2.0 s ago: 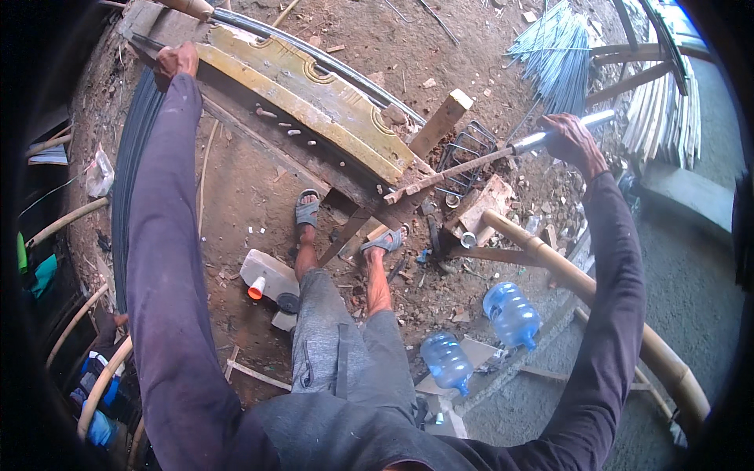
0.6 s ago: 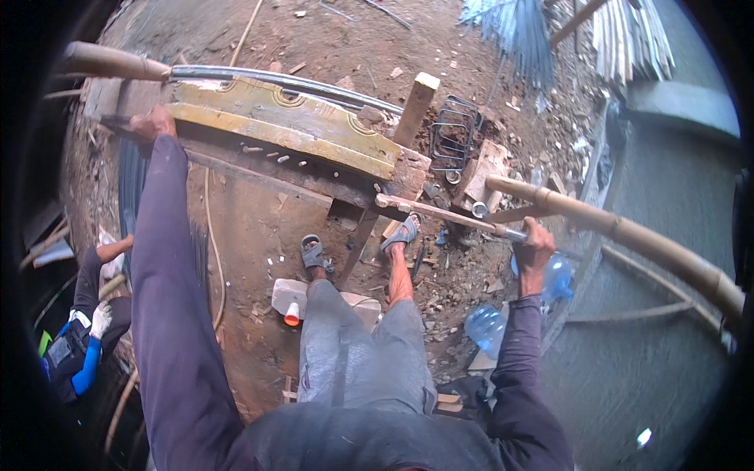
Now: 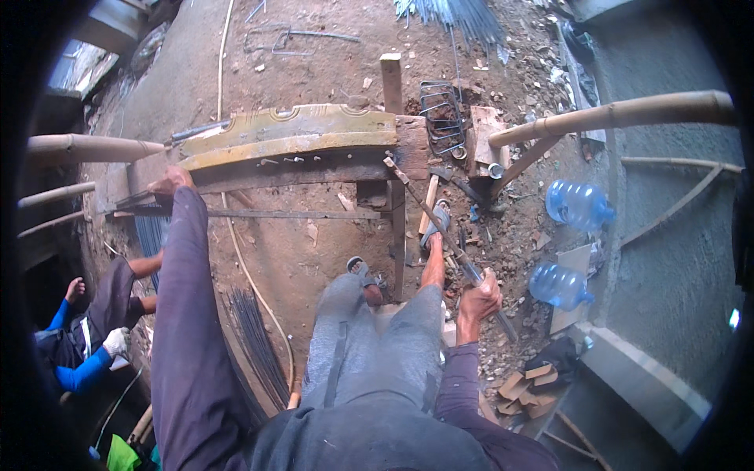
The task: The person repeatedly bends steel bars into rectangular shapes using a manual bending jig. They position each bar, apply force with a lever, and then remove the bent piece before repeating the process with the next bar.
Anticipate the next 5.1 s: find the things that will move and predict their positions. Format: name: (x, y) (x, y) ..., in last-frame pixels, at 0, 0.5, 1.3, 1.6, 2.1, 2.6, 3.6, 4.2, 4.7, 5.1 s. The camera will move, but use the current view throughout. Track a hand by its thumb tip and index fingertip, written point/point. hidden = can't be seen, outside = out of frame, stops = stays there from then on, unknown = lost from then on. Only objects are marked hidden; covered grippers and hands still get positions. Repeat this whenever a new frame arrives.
long metal bending lever: (457, 251) (510, 244) (565, 176) (578, 162) (633, 109) (567, 116) (508, 111) (503, 130) (493, 92) (450, 63)
thin steel bar: (271, 164) (250, 171) (312, 137) (374, 75) hidden (430, 100) (364, 147) (395, 155) (409, 153) (410, 155)
left hand: (171, 170)/(159, 182) (226, 175)/(218, 175) (361, 86)/(350, 75) unknown
right hand: (481, 277)/(489, 269) (526, 257)/(528, 251) (566, 214)/(568, 212) (568, 209)/(567, 206) (621, 159)/(616, 129) (560, 167)/(550, 143) (518, 144)/(528, 149) (510, 154)/(516, 157) (517, 102)/(527, 96) (462, 32)/(462, 30)

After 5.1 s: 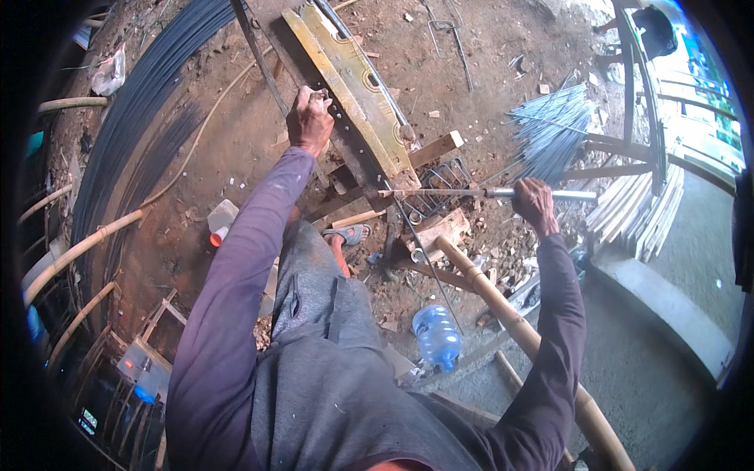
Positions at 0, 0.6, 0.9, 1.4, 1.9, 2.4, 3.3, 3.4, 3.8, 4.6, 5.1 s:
long metal bending lever: (487, 193) (482, 175) (479, 174) (479, 189) (464, 223) (412, 269) (395, 278) (397, 279) (388, 277) (431, 273) (425, 313)
thin steel bar: (395, 200) (391, 196) (392, 196) (392, 201) (379, 195) (371, 198) (366, 195) (365, 194) (356, 195) (281, 435) outside
left hand: (320, 103)/(320, 99) (324, 105)/(322, 100) (324, 105)/(323, 98) (324, 105)/(322, 98) (323, 102)/(321, 96) (331, 99)/(328, 88) (227, 277)/(219, 281) (223, 274)/(217, 276) (219, 274)/(216, 275) (157, 449)/(158, 419) unknown
right hand: (518, 191)/(520, 191) (513, 168)/(515, 168) (510, 167)/(512, 166) (516, 187)/(520, 187) (499, 233)/(504, 235) (421, 311)/(426, 312) (391, 311)/(395, 312) (395, 308)/(397, 311) (382, 309)/(384, 314) (407, 288)/(405, 297) (402, 334)/(401, 340)

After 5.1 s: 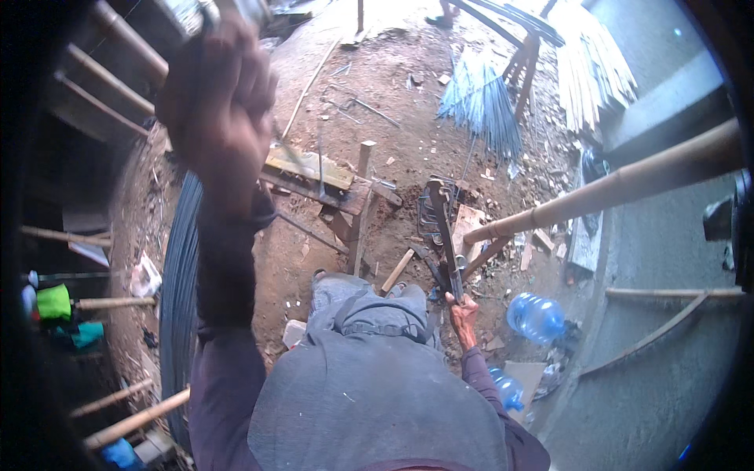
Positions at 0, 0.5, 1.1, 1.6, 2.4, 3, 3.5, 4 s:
long metal bending lever: (452, 266) (424, 278) (395, 278) (385, 260) (391, 258) (393, 257) (405, 258) (458, 243)
thin steel bar: (318, 147) (292, 157) (271, 127) (283, 135) (279, 145) (313, 132) (274, 174) (367, 117)
left hand: (217, 46)/(244, 62) (192, 185)/(217, 184) (197, 127)/(224, 140) (225, 91)/(243, 114) (250, 48)/(263, 61) (306, 98)/(307, 89) (285, 71)/(295, 68) (328, 158)/(330, 150)
right hand: (448, 295)/(456, 306) (415, 308)/(421, 312) (386, 311)/(397, 324) (382, 292)/(387, 311) (389, 292)/(397, 315) (386, 270)/(388, 297) (396, 272)/(401, 291) (435, 275)/(445, 271)

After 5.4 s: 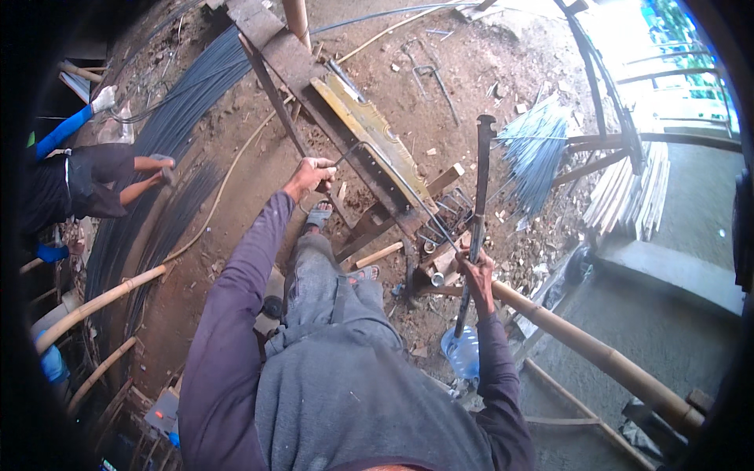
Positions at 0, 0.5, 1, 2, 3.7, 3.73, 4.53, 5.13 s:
long metal bending lever: (478, 224) (478, 236) (467, 234) (490, 239) (479, 227) (479, 226) (409, 298) (420, 309)
thin steel bar: (406, 188) (411, 196) (407, 206) (404, 216) (399, 213) (399, 212) (402, 207) (402, 194)
left hand: (334, 170)/(337, 168) (340, 180)/(343, 177) (348, 181)/(345, 185) (364, 166)/(347, 181) (360, 165)/(344, 178) (360, 164)/(345, 177) (371, 161)/(354, 178) (304, 230)/(302, 239)
right hand: (460, 255)/(462, 252) (460, 259)/(461, 259) (453, 260)/(455, 260) (512, 243)/(514, 244) (519, 227)/(520, 225) (518, 230)/(520, 229) (410, 340)/(414, 343) (415, 338)/(417, 342)

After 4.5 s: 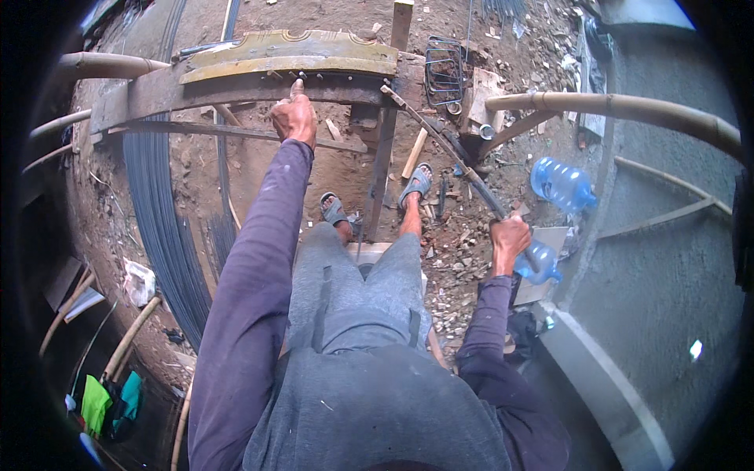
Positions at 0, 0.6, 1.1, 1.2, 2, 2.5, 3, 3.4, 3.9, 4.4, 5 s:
long metal bending lever: (469, 174) (489, 177) (501, 156) (512, 139) (527, 131) (565, 97) (529, 59) (448, 27) (445, 41) (441, 58) (497, 51)
thin steel bar: (379, 89) (367, 79) (356, 81) (354, 82) (272, 83) (336, 78) (324, 72) (311, 78) (315, 81) (315, 87) (313, 93)
left hand: (299, 78)/(302, 109) (308, 201)/(315, 210) (373, 184)/(376, 188) (347, 149)/(358, 153) (321, 66)/(324, 69) (380, 57)/(371, 66) (399, 58)/(396, 69) (393, 57)/(398, 74) (271, 105)/(265, 115) (275, 99)/(283, 116) (273, 91)/(282, 112)
right hand: (503, 218)/(509, 218) (507, 211)/(511, 215) (490, 205)/(492, 215) (502, 193)/(508, 204) (526, 187)/(526, 194) (553, 159)/(549, 160) (520, 111)/(515, 99) (473, 88)/(459, 83) (474, 102)/(459, 97) (464, 106)/(455, 101) (517, 64)/(529, 63)

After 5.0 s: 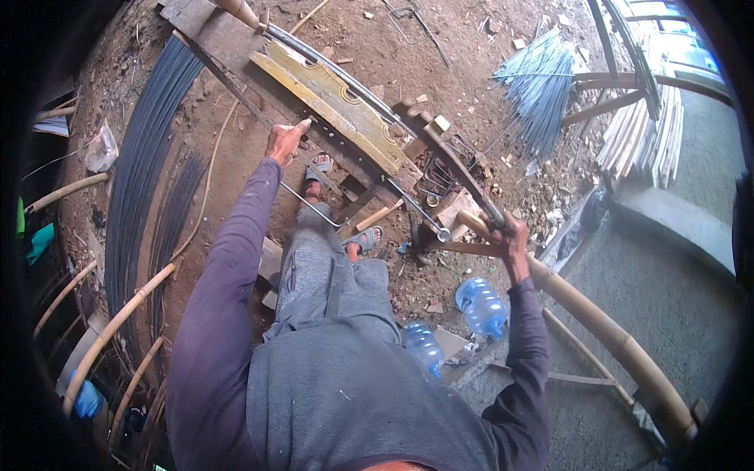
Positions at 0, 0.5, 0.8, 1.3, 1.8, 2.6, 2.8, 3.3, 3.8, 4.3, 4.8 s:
long metal bending lever: (483, 203) (485, 174) (481, 162) (478, 169) (478, 168) (478, 170) (477, 171) (462, 230) (406, 271) (401, 265) (418, 279)
thin steel bar: (336, 135) (332, 142) (330, 144) (330, 144) (326, 141) (326, 140) (328, 140) (341, 156) (336, 171) (338, 169) (332, 162)
right hand: (489, 221)/(499, 225) (520, 163)/(521, 163) (515, 148)/(515, 146) (509, 156)/(510, 156) (512, 158)/(513, 157) (514, 160)/(516, 159) (519, 165)/(520, 163) (494, 247)/(497, 246) (415, 305)/(417, 313) (409, 309)/(412, 310) (417, 311)/(421, 316)

